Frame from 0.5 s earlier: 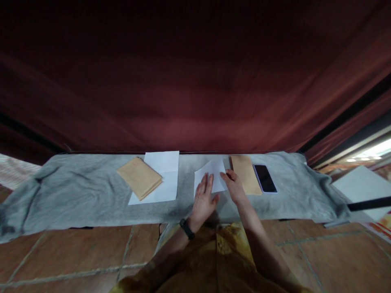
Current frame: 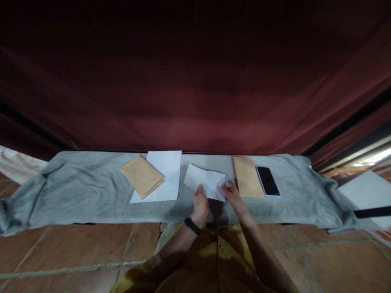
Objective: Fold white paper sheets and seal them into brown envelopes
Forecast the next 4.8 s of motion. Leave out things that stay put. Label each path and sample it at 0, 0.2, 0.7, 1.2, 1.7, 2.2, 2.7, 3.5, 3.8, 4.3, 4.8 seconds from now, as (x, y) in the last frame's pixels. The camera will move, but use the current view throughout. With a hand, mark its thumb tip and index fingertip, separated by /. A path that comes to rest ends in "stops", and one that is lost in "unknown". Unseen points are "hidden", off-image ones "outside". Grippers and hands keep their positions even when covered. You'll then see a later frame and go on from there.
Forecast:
left hand: (204, 183)/(205, 186) (201, 188)/(198, 187) (192, 194)/(195, 183) (212, 190)/(210, 178) (205, 187)/(197, 177) (202, 187)/(196, 177) (217, 188)/(213, 177) (200, 191)/(191, 181) (199, 192)/(191, 181) (198, 196)/(193, 184) (206, 184)/(200, 174)

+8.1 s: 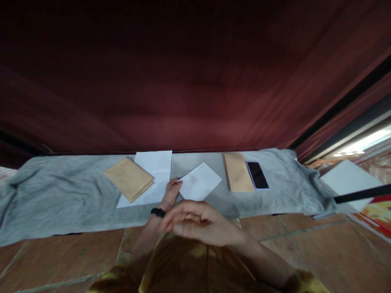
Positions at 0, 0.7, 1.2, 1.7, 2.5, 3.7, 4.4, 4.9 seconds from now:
folded white paper sheet: (199, 182) (198, 185) (199, 173) (199, 181) stops
left hand: (184, 183)/(182, 184) (184, 190)/(181, 189) (182, 183)/(182, 178) (185, 183)/(178, 171) (193, 184)/(190, 173) (192, 182)/(191, 172) (189, 193)/(184, 182) (193, 205)/(193, 192)
right hand: (179, 223)/(171, 217) (210, 203)/(201, 192) (214, 181)/(210, 183) (216, 190)/(219, 187) (204, 181)/(205, 172) (200, 180)/(200, 171) (208, 183)/(212, 173) (216, 186)/(217, 183)

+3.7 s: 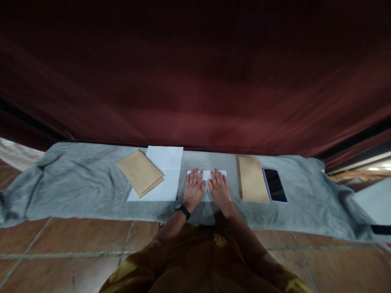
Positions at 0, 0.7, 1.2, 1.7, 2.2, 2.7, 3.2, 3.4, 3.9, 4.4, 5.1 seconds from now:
folded white paper sheet: (206, 184) (207, 185) (207, 186) (219, 163) (208, 191) (208, 188) (209, 180) (209, 179) (208, 183) stops
left hand: (202, 183)/(201, 172) (198, 195)/(194, 183) (201, 208)/(202, 195) (196, 205)/(193, 190) (199, 196)/(204, 188) (201, 187)/(207, 185) (196, 189)/(195, 179) (195, 186)/(192, 175) (194, 188)/(193, 179) (213, 191)/(214, 178) (203, 187)/(198, 175)
right hand: (210, 183)/(211, 173) (218, 187)/(224, 176) (227, 191)/(228, 188) (240, 178)/(237, 175) (220, 215)/(212, 208) (223, 210)/(216, 204) (221, 180)/(225, 170) (220, 180)/(224, 170) (220, 184)/(222, 174) (219, 185)/(218, 179) (217, 194)/(220, 181)

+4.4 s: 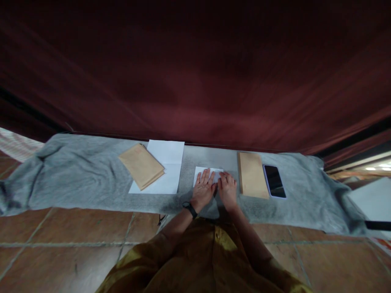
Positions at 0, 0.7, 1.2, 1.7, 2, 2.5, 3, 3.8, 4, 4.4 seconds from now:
left hand: (214, 185)/(215, 173) (204, 181)/(200, 170) (228, 188)/(226, 176) (219, 182)/(216, 169) (209, 182)/(203, 170) (214, 204)/(215, 191) (215, 206)/(216, 190) (206, 199)/(203, 183) (198, 191)/(199, 181) (194, 187)/(201, 184)
right hand: (220, 180)/(219, 174) (217, 189)/(221, 176) (222, 202)/(220, 191) (223, 201)/(220, 190) (224, 200)/(221, 189) (215, 192)/(211, 182) (215, 179)/(214, 169) (218, 198)/(220, 184) (218, 196)/(220, 184) (214, 191)/(211, 182)

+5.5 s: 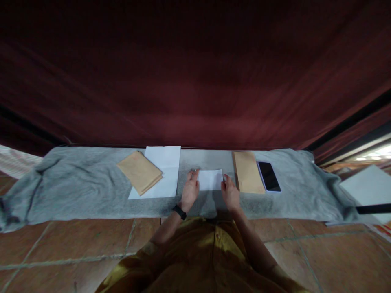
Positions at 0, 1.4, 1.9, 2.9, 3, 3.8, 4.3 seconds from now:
left hand: (194, 183)/(198, 170) (212, 190)/(212, 178) (205, 193)/(205, 180) (208, 184)/(207, 173) (207, 184)/(208, 173) (200, 192)/(202, 183) (200, 186)/(202, 187)
right hand: (224, 184)/(223, 176) (216, 184)/(219, 173) (211, 188)/(211, 176) (214, 185)/(213, 175) (209, 183)/(208, 174) (216, 182)/(217, 171) (219, 193)/(217, 180)

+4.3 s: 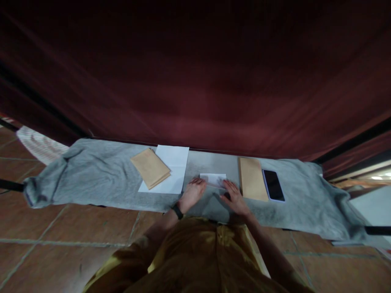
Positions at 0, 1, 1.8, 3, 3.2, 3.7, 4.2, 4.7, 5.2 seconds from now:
folded white paper sheet: (213, 180) (215, 189) (214, 189) (212, 189) (213, 190) (214, 191) (214, 182) (214, 189) (213, 188)
left hand: (205, 186)/(207, 187) (203, 188)/(205, 177) (210, 197)/(210, 184) (206, 192)/(205, 180) (205, 188)/(204, 179) (205, 182)/(205, 185) unknown
right hand: (223, 195)/(221, 182) (228, 188)/(230, 187) (216, 198)/(219, 186) (217, 194)/(221, 182) (218, 194)/(223, 182) (213, 198)/(217, 185) (227, 187)/(222, 188) (225, 193)/(226, 187) (227, 198)/(226, 189)

